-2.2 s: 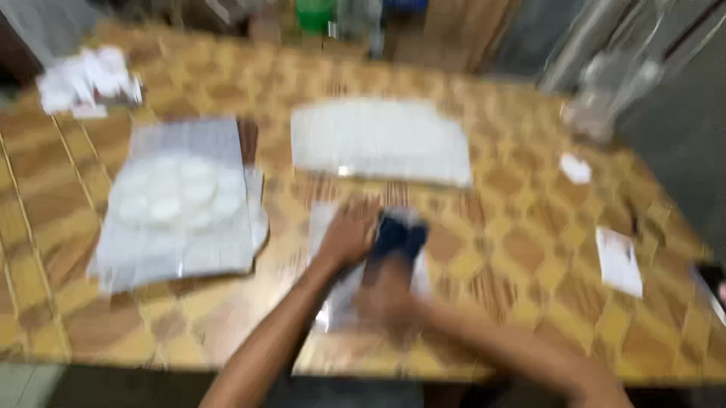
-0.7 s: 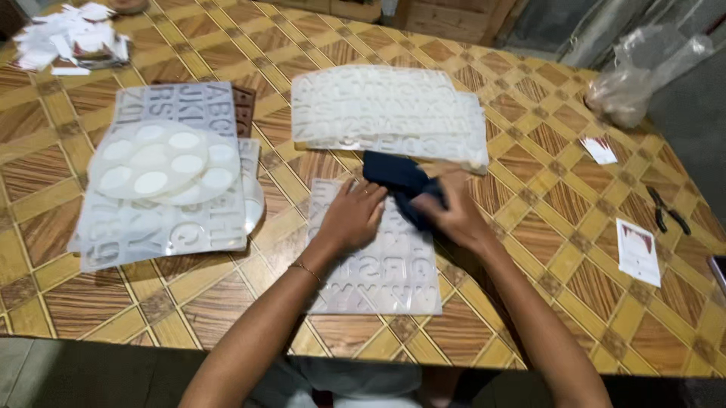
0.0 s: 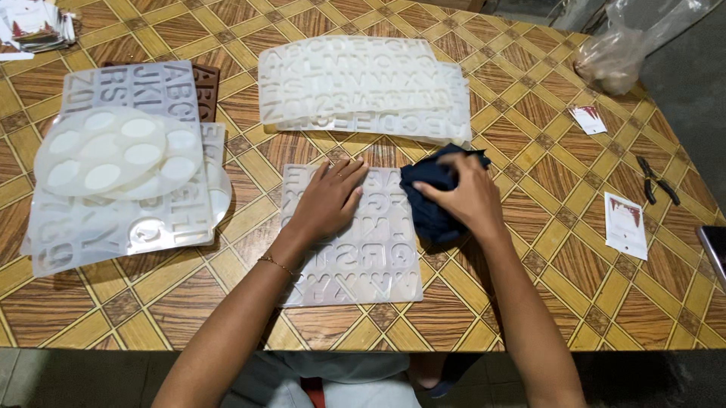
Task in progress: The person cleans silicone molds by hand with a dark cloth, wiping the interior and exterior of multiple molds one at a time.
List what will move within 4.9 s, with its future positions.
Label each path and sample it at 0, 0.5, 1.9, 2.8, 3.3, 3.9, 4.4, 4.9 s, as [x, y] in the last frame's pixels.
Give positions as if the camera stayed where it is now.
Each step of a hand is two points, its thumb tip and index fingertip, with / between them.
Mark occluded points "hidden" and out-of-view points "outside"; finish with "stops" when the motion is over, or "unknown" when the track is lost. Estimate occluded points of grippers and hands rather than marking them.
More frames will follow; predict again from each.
dark navy cloth: [439, 195] [533, 171] [472, 198] [454, 180] [449, 181] [450, 179] stops
translucent silicone alphabet mold: [351, 235] [351, 235] [351, 235] [348, 245] stops
left hand: [361, 192]/[369, 170] [362, 191]/[369, 168] [376, 205]/[377, 176] [367, 186]/[370, 174] [367, 186]/[372, 177] [368, 187]/[374, 179] stops
right hand: [431, 184]/[444, 168] [563, 166]/[603, 167] [447, 158]/[444, 167] [394, 186]/[404, 182] [398, 176]/[391, 177] [401, 187]/[396, 173] [424, 163]/[419, 182] [435, 164]/[447, 162]

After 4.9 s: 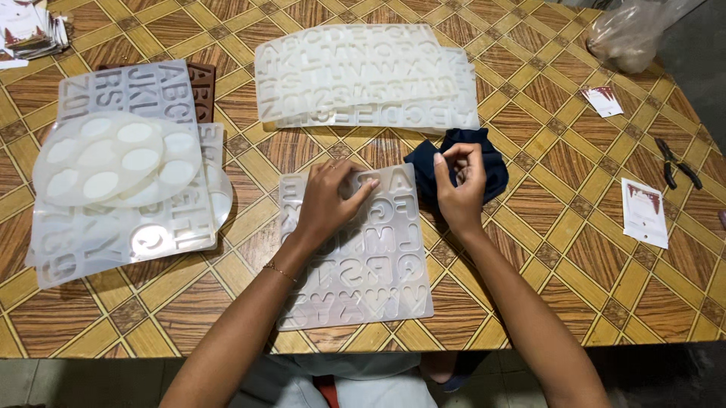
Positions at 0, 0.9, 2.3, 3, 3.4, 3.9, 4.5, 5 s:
dark navy cloth: [459, 168] [459, 167] [465, 177] [465, 187] [461, 190] stops
left hand: [373, 186]/[365, 174] [376, 192]/[358, 175] [372, 192]/[360, 172] [387, 196]/[386, 182] [389, 199]/[388, 191] [383, 192]/[383, 190] [384, 194]/[384, 189] [380, 194]/[387, 164]
right hand: [439, 155]/[452, 153] [459, 145]/[455, 162] [409, 161]/[399, 165] [415, 176]/[409, 178] [400, 191]/[395, 194] [401, 191]/[395, 193] [396, 197]/[394, 195] [402, 195]/[408, 174]

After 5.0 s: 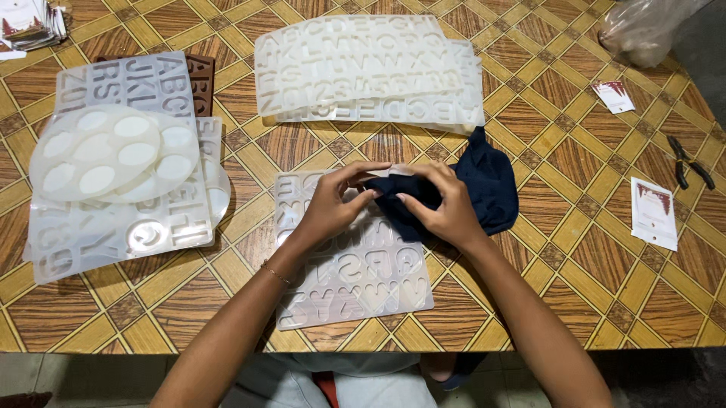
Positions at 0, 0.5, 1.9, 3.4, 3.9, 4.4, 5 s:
dark navy cloth: [463, 189] [461, 198] [474, 215] [469, 206] [458, 196] [476, 205] [470, 217]
translucent silicone alphabet mold: [353, 246] [351, 247] [350, 247] [364, 258] stops
left hand: [380, 192]/[387, 161] [387, 202]/[386, 171] [380, 208]/[376, 169] [364, 194]/[364, 183] stops
right hand: [403, 193]/[409, 171] [512, 136]/[479, 157] [419, 201]/[411, 193] [405, 203]/[391, 189] [409, 208]/[385, 203] [421, 211]/[399, 196] [396, 217]/[379, 203]

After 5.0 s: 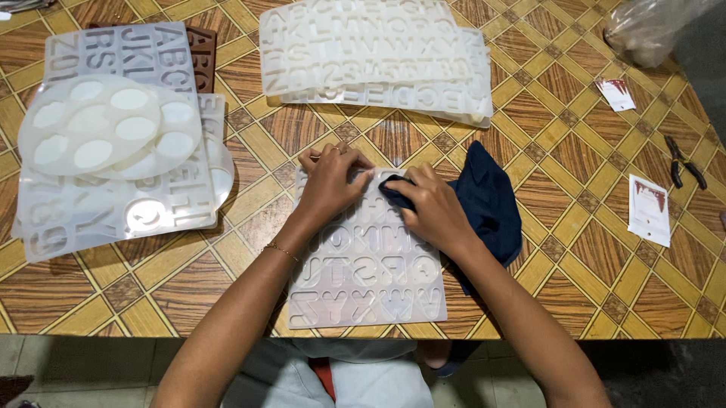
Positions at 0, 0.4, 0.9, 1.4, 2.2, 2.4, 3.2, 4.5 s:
dark navy cloth: [479, 206] [482, 201] [484, 202] [479, 186] [482, 214] [484, 211] [487, 205] [487, 203]
right hand: [403, 204]/[387, 189] [412, 196]/[395, 182] [412, 198]/[398, 178] [413, 195]/[390, 186] [398, 203]/[387, 189] [398, 193]/[388, 177] [428, 190]/[406, 178] [430, 183]/[411, 184]

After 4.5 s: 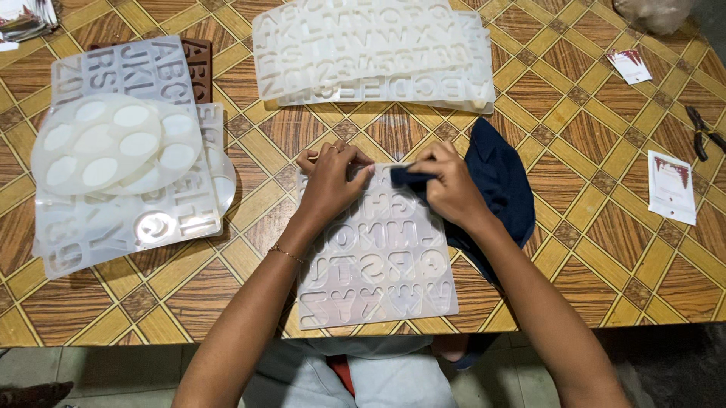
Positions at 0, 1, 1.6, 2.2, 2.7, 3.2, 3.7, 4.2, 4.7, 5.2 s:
dark navy cloth: [491, 193] [480, 202] [447, 178] [446, 189] [445, 190] [443, 198] [448, 228] [452, 211] [453, 221] [470, 215]
translucent silicone alphabet mold: [375, 245] [364, 239] [365, 236] [364, 234] [362, 238] [362, 238] [368, 236] [370, 235] [365, 239] [364, 239]
left hand: [371, 173]/[369, 165] [355, 156]/[355, 158] [337, 162]/[334, 162] [338, 162]/[334, 161] [338, 162]/[333, 161] [340, 163]/[334, 161] [338, 163]/[334, 161] [339, 163]/[335, 160] [338, 163]/[333, 161] [322, 164]/[312, 165]
right hand: [432, 176]/[412, 178] [421, 172]/[406, 161] [378, 175]/[352, 172] [379, 192]/[362, 174] [380, 191]/[367, 195] [375, 202]/[354, 190] [373, 201]/[371, 189] [380, 187]/[362, 174] [418, 182]/[398, 163] [416, 172]/[428, 133]

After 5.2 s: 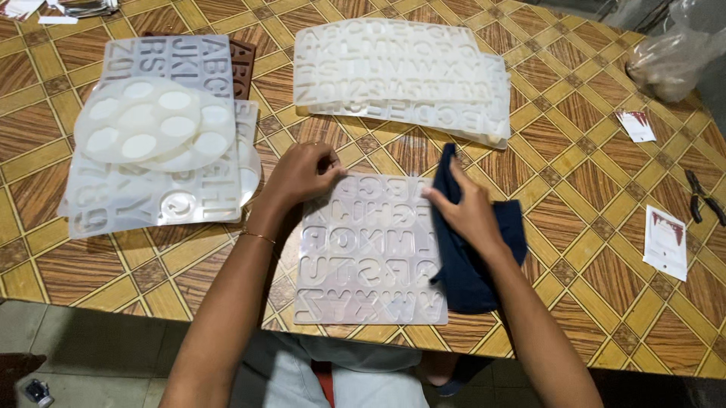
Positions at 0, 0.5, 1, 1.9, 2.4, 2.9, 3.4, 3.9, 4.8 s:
dark navy cloth: [474, 240] [500, 229] [465, 218] [468, 217] [467, 220] [461, 223] [468, 223] [470, 224] [462, 225]
translucent silicone alphabet mold: [371, 248] [415, 252] [408, 251] stops
left hand: [342, 172]/[332, 171] [369, 183]/[366, 178] [367, 182]/[363, 178] [366, 182]/[361, 179] [365, 181]/[358, 178] [365, 181]/[362, 179] [365, 182]/[361, 179] [365, 182]/[361, 180] [336, 173]/[329, 181]
right hand: [428, 192]/[444, 158] [456, 184]/[457, 155] [390, 207]/[370, 192] [403, 198]/[378, 174] [401, 217]/[393, 215] [401, 180]/[397, 183] [396, 207]/[390, 207] [398, 210]/[378, 193] [394, 198]/[387, 200]

